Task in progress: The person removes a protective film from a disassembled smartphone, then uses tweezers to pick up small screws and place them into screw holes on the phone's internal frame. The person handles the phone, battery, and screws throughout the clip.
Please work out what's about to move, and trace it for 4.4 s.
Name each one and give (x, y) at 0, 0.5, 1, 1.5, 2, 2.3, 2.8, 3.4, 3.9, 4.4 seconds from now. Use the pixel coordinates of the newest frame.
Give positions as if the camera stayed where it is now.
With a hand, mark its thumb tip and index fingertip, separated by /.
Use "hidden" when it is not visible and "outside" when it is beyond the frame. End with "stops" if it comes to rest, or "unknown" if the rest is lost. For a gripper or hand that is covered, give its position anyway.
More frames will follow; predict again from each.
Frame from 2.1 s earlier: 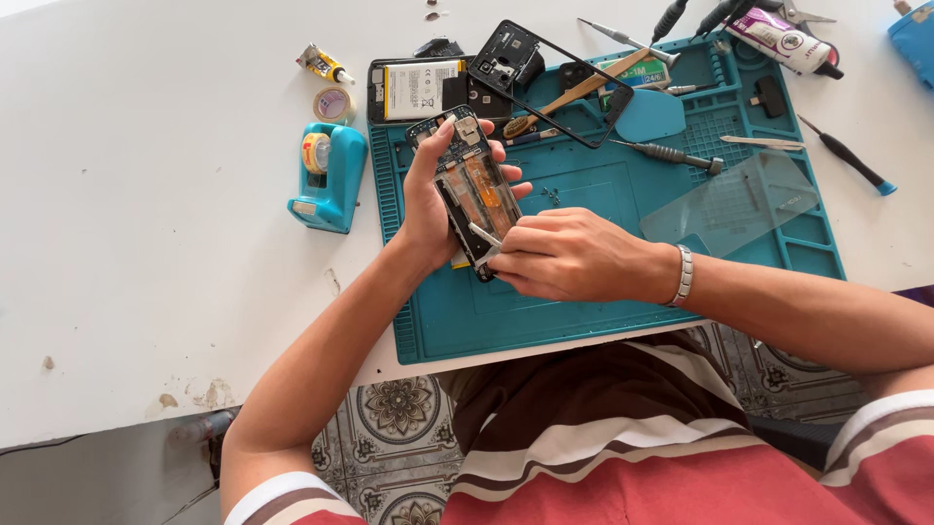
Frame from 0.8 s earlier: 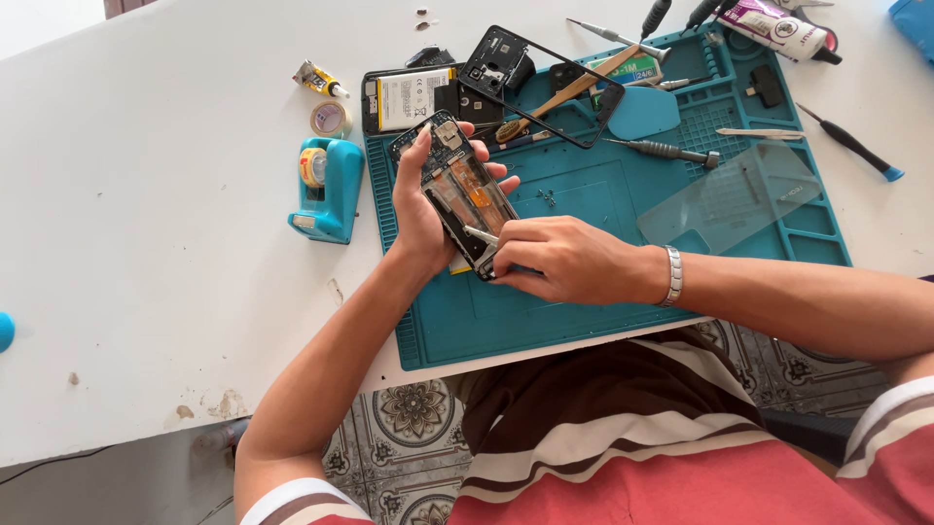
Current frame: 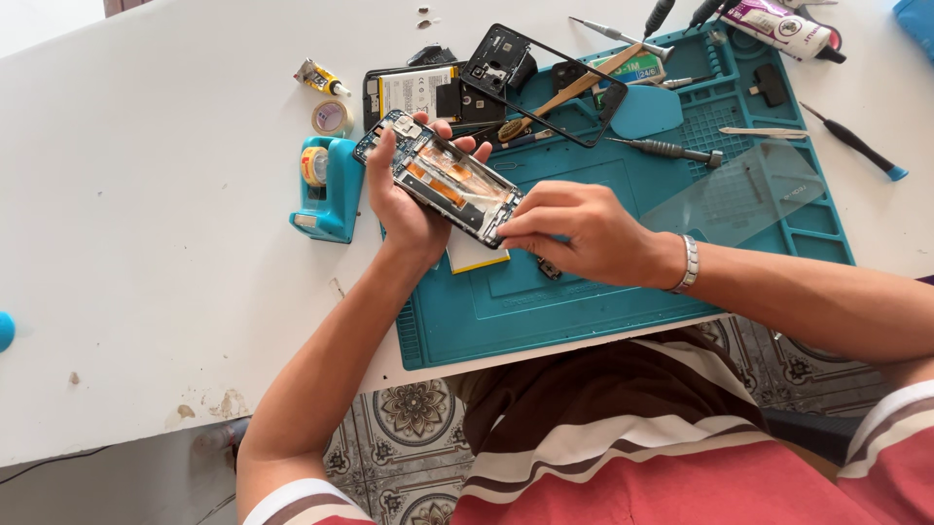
left hand: (384, 135)/(421, 121) (395, 141)/(423, 131) (399, 140)/(430, 132) (403, 139)/(432, 132) (403, 139)/(435, 132) (406, 142)/(439, 133) (385, 132)/(416, 137) (388, 131)/(422, 132) (383, 121)/(413, 114) (387, 119)/(408, 109)
right hand: (514, 247)/(502, 233) (518, 247)/(506, 235) (530, 254)/(501, 242) (529, 260)/(501, 249) (529, 254)/(499, 249) (525, 259)/(502, 250) (510, 262)/(501, 234) (513, 256)/(506, 234) (522, 271)/(550, 249) (543, 283)/(555, 262)

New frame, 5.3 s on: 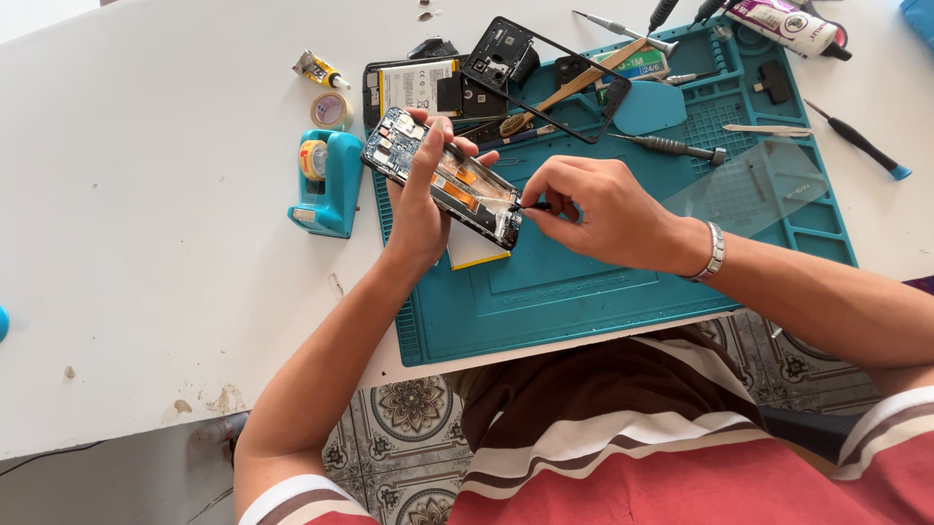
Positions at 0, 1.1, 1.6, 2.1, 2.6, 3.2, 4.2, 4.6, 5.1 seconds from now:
opened smartphone body: (445, 178) (449, 179) (441, 173) (458, 187) (460, 193) (460, 191) (469, 187) (465, 180) (439, 162)
small black phone speaker module: (534, 207) (514, 230) hidden hidden hidden hidden hidden hidden hidden
left hand: (438, 135)/(428, 113) (441, 132)/(435, 119) (420, 127)/(418, 123) (410, 134)/(439, 145) (408, 135)/(452, 147) (407, 133)/(447, 139) (416, 138)/(459, 128) (423, 137)/(474, 123) (359, 123)/(431, 101)
right hand: (529, 216)/(534, 201) (519, 257)/(515, 230) (513, 247)/(507, 217) (523, 236)/(515, 218) (521, 240)/(511, 223) (519, 252)/(511, 239) (521, 253)/(512, 241) (517, 244)/(514, 233) (551, 141)/(586, 52)

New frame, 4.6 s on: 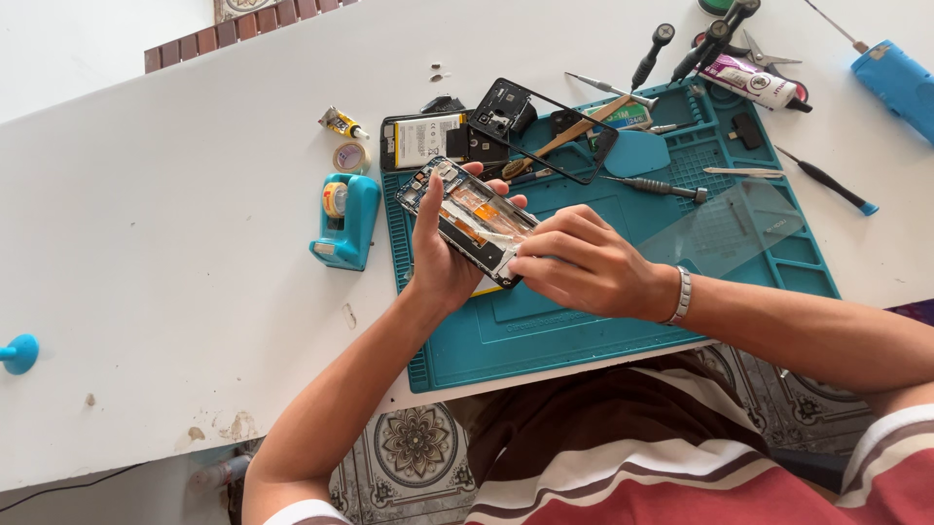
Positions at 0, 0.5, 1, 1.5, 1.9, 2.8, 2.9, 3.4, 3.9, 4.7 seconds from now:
opened smartphone body: (470, 220) (446, 204) (459, 202) (417, 189) (415, 189) (445, 204) (448, 205) (475, 222) (475, 223) (477, 231)
white battery with yellow edges: (487, 286) (487, 286) (487, 286) (487, 286) (487, 286) (545, 198) (552, 191) (525, 206) (505, 232) (496, 255)
black plastic phone frame with camera cover: (543, 130) (546, 132) (539, 108) (547, 125) stops
left hand: (431, 181)/(478, 170) (374, 169)/(439, 150) (379, 165)/(458, 148) (323, 171)/(413, 125) (320, 170)/(411, 124) (419, 209)/(456, 139) (429, 212)/(461, 145) (456, 191)/(501, 178) (452, 194)/(498, 179) (494, 218)/(509, 191)
right hand: (518, 278)/(515, 268) (549, 185)/(578, 107) (561, 161)/(583, 122) (538, 193)/(565, 126) (498, 297)/(491, 221) (567, 169)/(559, 172) (588, 146)/(556, 163) (537, 211)/(530, 194) (522, 230)/(516, 210) (513, 252)/(512, 221)

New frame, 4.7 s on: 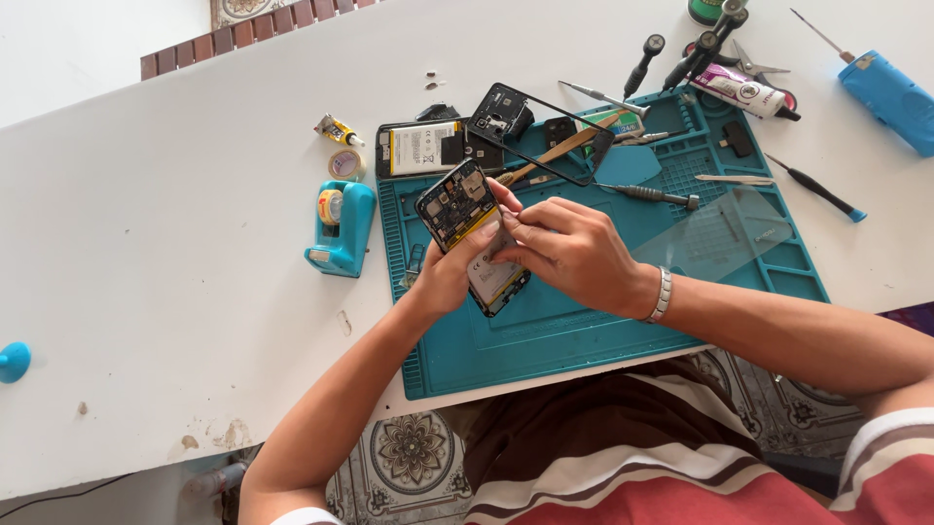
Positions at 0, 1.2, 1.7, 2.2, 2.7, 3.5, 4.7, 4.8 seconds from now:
white battery with yellow edges: (490, 262) (501, 258) (504, 258) (495, 254) (498, 256) (500, 258) (489, 241) (491, 239)
left hand: (489, 225)/(504, 197) (514, 270)/(509, 194) (506, 274)/(523, 221) (501, 271)/(511, 230) (500, 275)/(511, 222) (512, 275)/(512, 228) (494, 225)/(482, 175) (489, 209)/(481, 171)
right hand: (508, 258)/(507, 227) (527, 253)/(495, 204) (519, 252)/(494, 206) (516, 253)/(486, 200) (517, 252)/(486, 206) (521, 253)/(492, 210) (552, 184)/(589, 91) (554, 185)/(593, 86)

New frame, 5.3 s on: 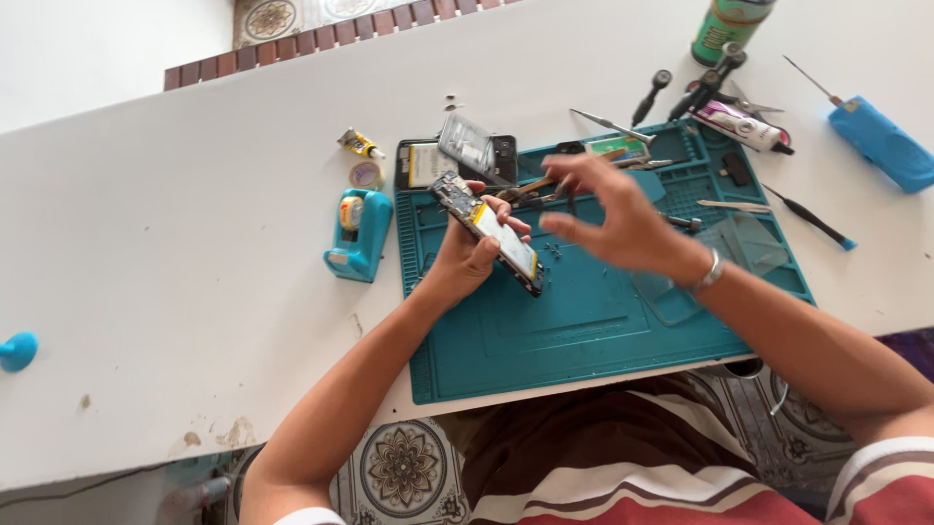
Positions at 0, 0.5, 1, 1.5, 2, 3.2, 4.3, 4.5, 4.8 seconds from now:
opened smartphone body: (487, 232) (487, 227) (490, 230) (485, 221) (481, 217) (509, 186) (514, 159) (517, 160) (520, 165)
white battery with yellow edges: (505, 241) (508, 238) (511, 243) (511, 234) (507, 224) (528, 188) (536, 156) stops
black plastic phone frame with camera cover: (505, 165) (491, 217) (490, 225) (485, 217) (481, 214) (509, 186) (515, 160) (518, 160) (520, 165)
left hand: (495, 237)/(487, 186) (482, 246)/(473, 181) (499, 248)/(478, 180) (493, 219)/(483, 190) (479, 205)/(479, 182) (450, 195)/(445, 129) (463, 190)/(494, 187) (467, 200)/(492, 188) (473, 209)/(495, 197)
right hand: (543, 229)/(542, 167) (522, 283)/(524, 210) (524, 303)/(512, 220) (527, 270)/(502, 246) (522, 267)/(521, 192) (556, 242)/(567, 143) (595, 153)/(590, 198) (598, 151)/(588, 196) (600, 149)/(597, 199)

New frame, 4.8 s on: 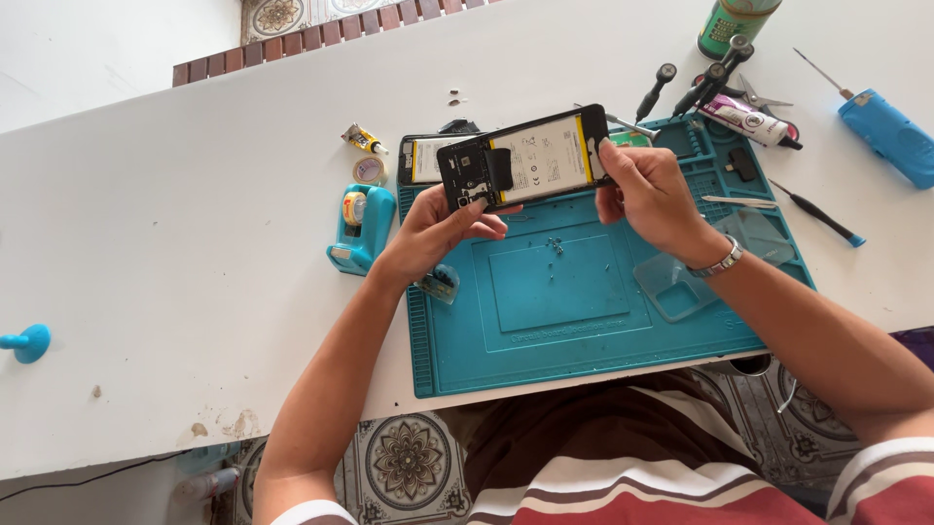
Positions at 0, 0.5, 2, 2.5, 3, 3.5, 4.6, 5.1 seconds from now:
opened smartphone body: (524, 160) (532, 189) (532, 187) (529, 195) (524, 208) (529, 221) (524, 215) (522, 207)
white battery with yellow edges: (543, 157) (548, 189) (548, 181) (548, 187) (539, 202) (532, 217) (526, 212) (526, 204)
black plastic phone frame with camera cover: (524, 160) (532, 189) (532, 187) (529, 195) (524, 210) (529, 222) (524, 218) (522, 210)
left hand: (477, 204)/(499, 192) (445, 171)/(498, 185) (502, 213)/(489, 170) (503, 220)/(512, 192) (500, 227)/(513, 204) (499, 232)/(519, 215) (508, 224)/(515, 212) (502, 219)/(512, 192)
right hand: (605, 144)/(602, 194) (605, 144)/(583, 176) (592, 171)/(568, 154) (590, 161)/(562, 165) (556, 225)/(540, 188) (564, 227)/(544, 213) (550, 234)/(537, 210) (563, 225)/(547, 208)

